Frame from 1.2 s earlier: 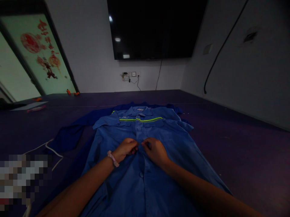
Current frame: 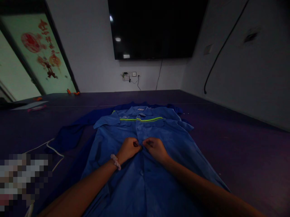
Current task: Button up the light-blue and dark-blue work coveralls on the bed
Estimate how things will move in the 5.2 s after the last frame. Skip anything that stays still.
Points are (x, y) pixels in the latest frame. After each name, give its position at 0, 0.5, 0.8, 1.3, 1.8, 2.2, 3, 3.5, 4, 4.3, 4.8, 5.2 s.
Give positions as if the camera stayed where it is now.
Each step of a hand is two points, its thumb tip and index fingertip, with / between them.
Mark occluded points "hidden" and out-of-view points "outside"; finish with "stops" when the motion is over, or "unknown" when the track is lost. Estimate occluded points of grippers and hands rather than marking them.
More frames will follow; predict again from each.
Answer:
light-blue work shirt with reflective stripe: (143, 156) (144, 157) (143, 162) (145, 160) (144, 151) stops
left hand: (140, 148)/(139, 150) (142, 147)/(138, 150) (141, 152)/(142, 153) (144, 155)/(140, 156) (143, 184)/(143, 176) (139, 180)/(141, 175) (137, 179)/(139, 178) (136, 176)/(137, 175) (142, 173)/(142, 171) (142, 171)/(141, 170) (139, 175)/(142, 172) (142, 175)/(142, 171)
right hand: (144, 143)/(142, 145) (144, 145)/(142, 145) (144, 150)/(142, 144) (148, 157)/(148, 158) (145, 175)/(156, 178) (146, 174)/(154, 176) (141, 179)/(150, 172) (146, 174)/(150, 172) (149, 170)/(147, 168) (147, 169)/(146, 167) (147, 168)/(146, 168) (147, 167)/(146, 167)

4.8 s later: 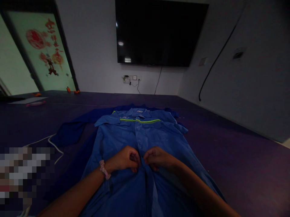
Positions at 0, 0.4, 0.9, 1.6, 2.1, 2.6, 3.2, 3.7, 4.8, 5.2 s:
left hand: (138, 169)/(140, 166) (141, 168)/(141, 165) (139, 169)/(141, 166) (140, 170)/(141, 168) (141, 172)/(141, 171) (141, 171)/(142, 170) (141, 171)/(143, 171) (145, 172)/(143, 171) (139, 172)/(143, 167) (140, 173)/(141, 169)
right hand: (146, 163)/(144, 163) (145, 162)/(145, 162) (146, 161)/(145, 161) (146, 170)/(145, 166) (148, 173)/(144, 167) (148, 172)/(146, 171) stops

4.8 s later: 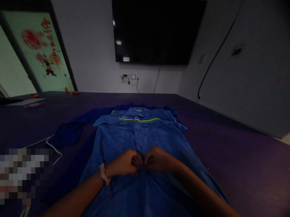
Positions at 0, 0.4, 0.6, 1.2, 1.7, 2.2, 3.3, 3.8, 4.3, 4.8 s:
left hand: (138, 172)/(142, 166) (139, 173)/(140, 168) (141, 171)/(140, 167) (145, 168)/(141, 166) (147, 169)/(137, 172) (144, 170)/(137, 174) (139, 170)/(137, 172) (138, 169)/(137, 171) (139, 167)/(137, 167) (139, 166)/(137, 166)

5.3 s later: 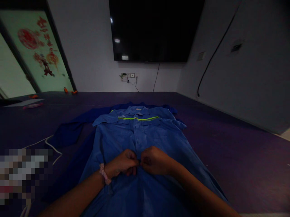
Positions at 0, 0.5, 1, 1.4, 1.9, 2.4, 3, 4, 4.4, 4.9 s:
light-blue work shirt with reflective stripe: (141, 145) (141, 146) (142, 151) (142, 157) stops
left hand: (138, 166)/(136, 168) (139, 170)/(137, 167) (139, 169)/(134, 172) outside outside outside (143, 209)/(143, 208) (146, 213)/(143, 210) (144, 211)/(143, 211) (145, 207)/(143, 212)
right hand: (145, 166)/(144, 168) (142, 164)/(146, 167) (146, 145)/(150, 151) outside (153, 212)/outside (155, 208)/outside (162, 202)/outside (151, 212)/(148, 215) (150, 213)/outside (152, 215)/outside

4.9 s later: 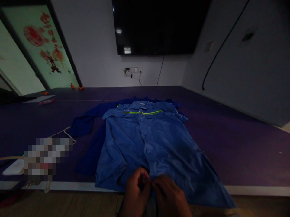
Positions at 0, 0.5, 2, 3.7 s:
left hand: (151, 178)/(149, 182) (149, 175)/(148, 174) (151, 178)/(154, 180) (122, 129)/(117, 116)
right hand: (156, 184)/(152, 188) (155, 179)/(154, 184) (156, 177)/(157, 184) (192, 128)/(190, 122)

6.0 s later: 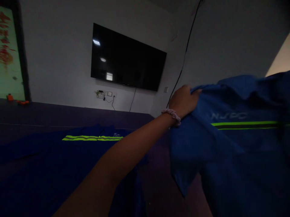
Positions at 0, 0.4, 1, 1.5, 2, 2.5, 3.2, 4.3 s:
light-blue work shirt with reflective stripe: (245, 148) (196, 191) stops
dark-blue work coverall with reflective stripes: (79, 166) (79, 166) (79, 166) (79, 166) (77, 203) outside (90, 186) (93, 186)
left hand: (197, 88)/(187, 104) (144, 130)/(144, 126) (115, 165)/(117, 163) outside unknown

